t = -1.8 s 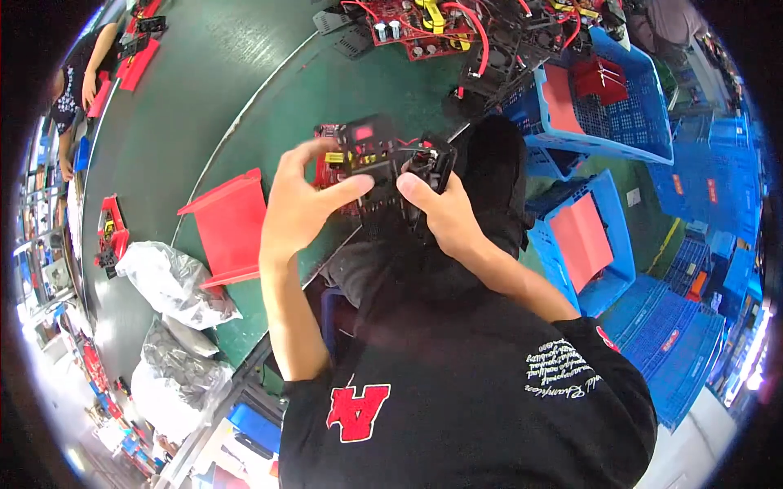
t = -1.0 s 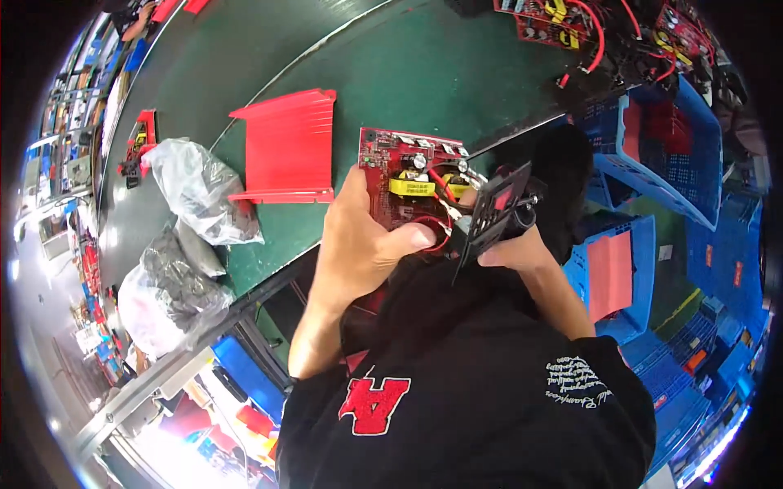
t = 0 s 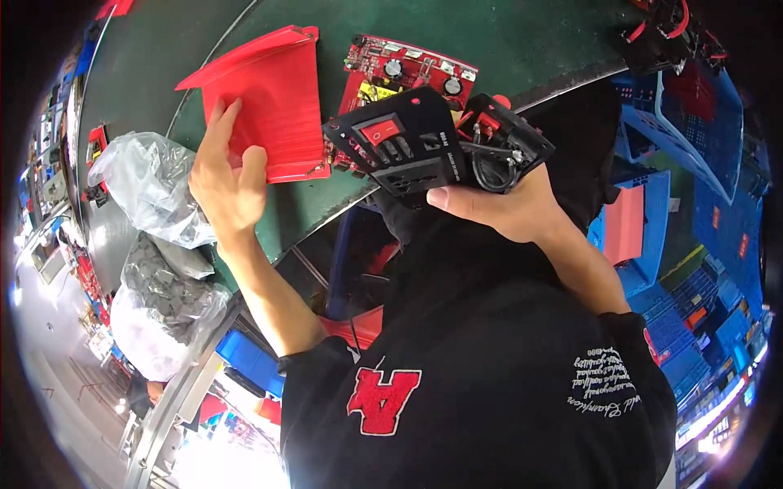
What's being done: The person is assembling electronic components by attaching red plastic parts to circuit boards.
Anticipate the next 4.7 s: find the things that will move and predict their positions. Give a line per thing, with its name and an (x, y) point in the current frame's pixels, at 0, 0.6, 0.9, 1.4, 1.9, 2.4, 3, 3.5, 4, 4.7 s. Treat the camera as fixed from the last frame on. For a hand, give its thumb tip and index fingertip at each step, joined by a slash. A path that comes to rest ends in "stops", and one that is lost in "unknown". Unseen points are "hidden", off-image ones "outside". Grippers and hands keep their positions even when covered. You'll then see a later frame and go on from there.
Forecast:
red circuit board with black end panels: (414, 117) (401, 155) (389, 157) (383, 162) (379, 160) (391, 89) (412, 70) (402, 73) (341, 79) outside
red ribbed casing: (267, 108) (276, 120) (270, 125) (264, 128) (260, 128) (284, 98) (284, 93) (276, 95) (307, 96) (294, 2)
left hand: (253, 148)/(239, 101) (257, 163)/(251, 102) (255, 167)/(249, 106) (250, 169)/(245, 105) (252, 169)/(245, 104) (283, 131)/(270, 90) (364, 142)/(334, 132) (373, 146)/(333, 138) (261, 137)/(242, 119) (277, 19)/(325, 9)
right hand: (438, 203)/(440, 132) (432, 232)/(431, 182) (429, 239)/(434, 188) (437, 249)/(422, 180) (433, 245)/(422, 187) (415, 140)/(415, 87) (435, 104)/(426, 58) (428, 104)/(418, 57) (363, 98)/(371, 75) (549, 104)/(558, 77)

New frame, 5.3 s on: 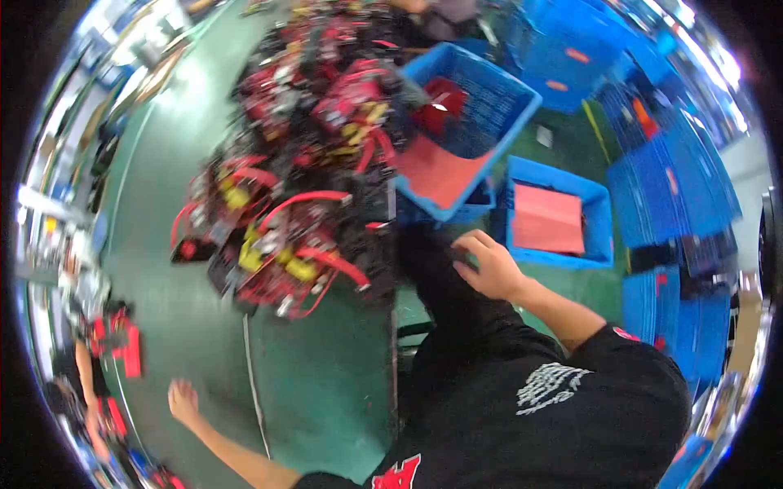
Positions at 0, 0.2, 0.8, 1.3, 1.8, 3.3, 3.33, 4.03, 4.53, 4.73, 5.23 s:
red ribbed casing: hidden (445, 98) (449, 107) (484, 314) (412, 407) (346, 425) (346, 427) (333, 438) (332, 439) (326, 441) (333, 435)
left hand: (172, 388)/(173, 381) (213, 419)/(215, 421) (296, 466)/(300, 469) (461, 338)/(408, 327) (364, 412)/(358, 396) (415, 410)/(395, 406) (413, 414)/(394, 409) (390, 422)/(380, 429) (387, 425)/(379, 431) (386, 424)/(375, 434) (399, 438)/(365, 457)
right hand: (462, 262)/(460, 244) (470, 177)/(473, 175) (457, 100)/(462, 105) (521, 218)/(501, 230) (469, 344)/(431, 330) (397, 383)/(360, 368) (395, 388)/(357, 373) (375, 408)/(347, 384) (372, 409)/(346, 388) (380, 405)/(351, 396) (393, 392)/(347, 392)

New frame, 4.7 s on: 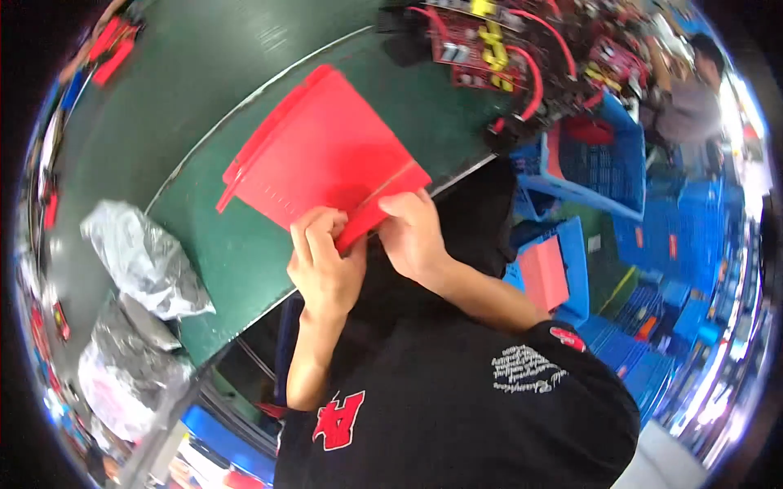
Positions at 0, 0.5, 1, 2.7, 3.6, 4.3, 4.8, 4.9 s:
red ribbed casing: (324, 159) (346, 162) (290, 167) (285, 172) stops
red circuit board with black end panels: outside outside outside outside hidden (418, 127) (409, 134) (408, 146)
left hand: (357, 227)/(347, 219) (347, 253)/(291, 236) (319, 237)/(315, 225) (320, 221)/(307, 222) (257, 97)/(222, 61) (401, 136)/(357, 122) (433, 115)/(359, 87) (441, 106)/(372, 108)
right hand: (391, 201)/(376, 166) (427, 200)/(396, 152) (348, 201)/(336, 174) outside unknown

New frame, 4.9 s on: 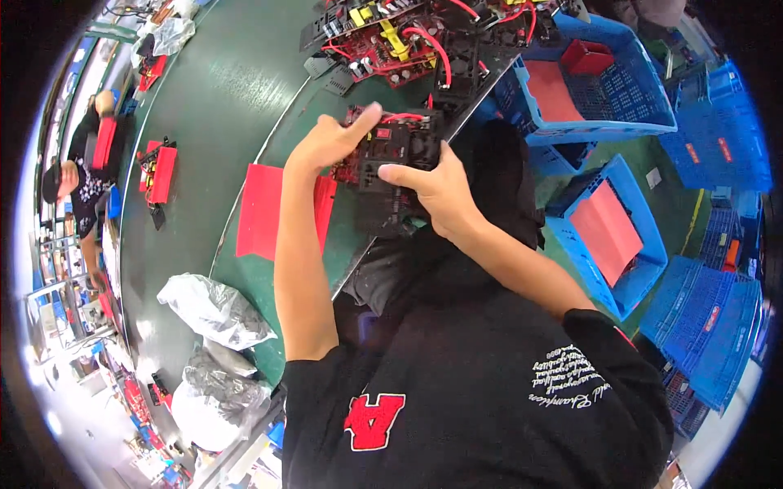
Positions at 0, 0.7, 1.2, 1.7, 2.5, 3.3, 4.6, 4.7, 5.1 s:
red ribbed casing: (279, 214) (279, 214) (300, 236) (301, 237) (302, 239) (295, 254) (286, 243) stops
red circuit board with black end panels: (385, 156) (427, 180) (389, 219) (384, 224) (376, 221) (373, 243) (339, 220) stops
left hand: (383, 113)/(345, 139) (320, 177)/(320, 183) (309, 258)/(311, 267) (309, 262)/(311, 269) (309, 264)/(309, 273) (310, 279)/(310, 287) (321, 259)/(316, 258) (333, 260)/(322, 258) (354, 254)/(335, 257)
right hand: (390, 171)/(403, 138) (485, 194)/(445, 158) (414, 250)/(405, 210) (399, 258)/(392, 223) (388, 252)/(382, 229) (390, 262)/(380, 237) (369, 203)/(368, 201) (372, 197)/(370, 198) (371, 187)/(370, 193)

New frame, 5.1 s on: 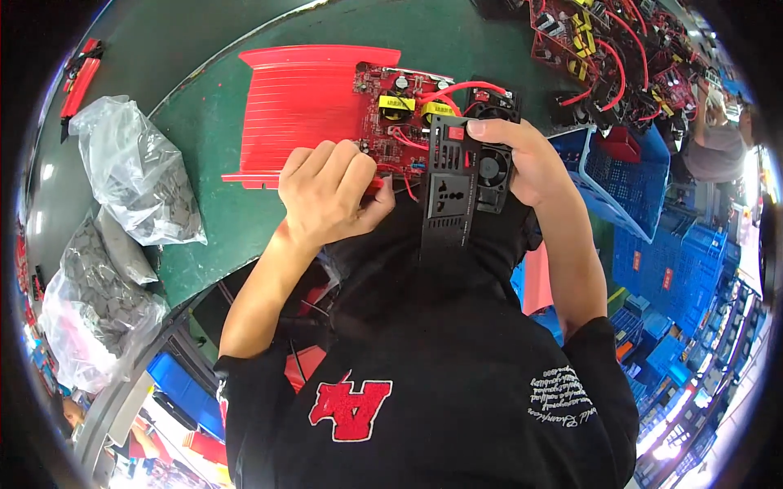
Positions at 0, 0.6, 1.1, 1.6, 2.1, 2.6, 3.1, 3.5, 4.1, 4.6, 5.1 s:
red ribbed casing: (306, 116) (305, 112) (312, 111) (300, 110) (296, 110) (307, 101) (297, 103) (296, 109) (300, 18) hidden hidden
red circuit board with black end panels: (418, 126) (411, 116) (377, 100) (384, 99) (394, 93) (374, 88) (312, 86) (302, 91) outside hidden hidden
left hand: (382, 179)/(365, 171) (350, 170)/(327, 144) (272, 144)/(248, 119) (408, 188)/(373, 115) (400, 137)/(392, 82) (307, 92)/(257, 76) (250, 123)/(241, 119) (260, 161)/(295, 172) (287, 30)/(310, 35) outside (346, 78)/(352, 80)
right hand: (478, 125)/(456, 126) (468, 106)/(446, 111) (422, 53)/(407, 68) (452, 42)/(432, 63) (450, 58)/(428, 72) (426, 51)/(408, 72) (363, 72)/(358, 83) (387, 84)/(401, 53) (523, 130)/(529, 120) outside outside

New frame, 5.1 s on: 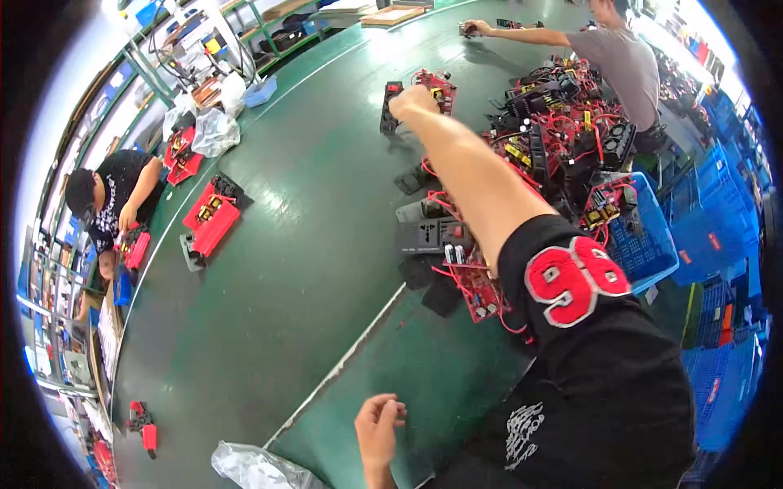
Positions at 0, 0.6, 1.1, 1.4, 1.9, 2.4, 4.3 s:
red circuit board with black end panels: (431, 94) (453, 93) (380, 151) (438, 408) (443, 450) (448, 432) (607, 384)
red ribbed casing: (619, 234) (619, 234) (619, 234) (619, 234) (619, 234) (619, 234) (628, 206)
left hand: (397, 395)/(401, 389) (404, 413)/(401, 406) (379, 391)/(405, 381) (328, 416)/(384, 379) (440, 475)/(413, 459) (420, 437)/(386, 424) (622, 204)/(619, 206)
right hand: (412, 94)/(429, 92) (397, 98)/(420, 78) (398, 31)/(387, 58) (430, 385)/(374, 326) (469, 423)/(446, 398) (479, 427)/(473, 412) (619, 393)/(615, 394)

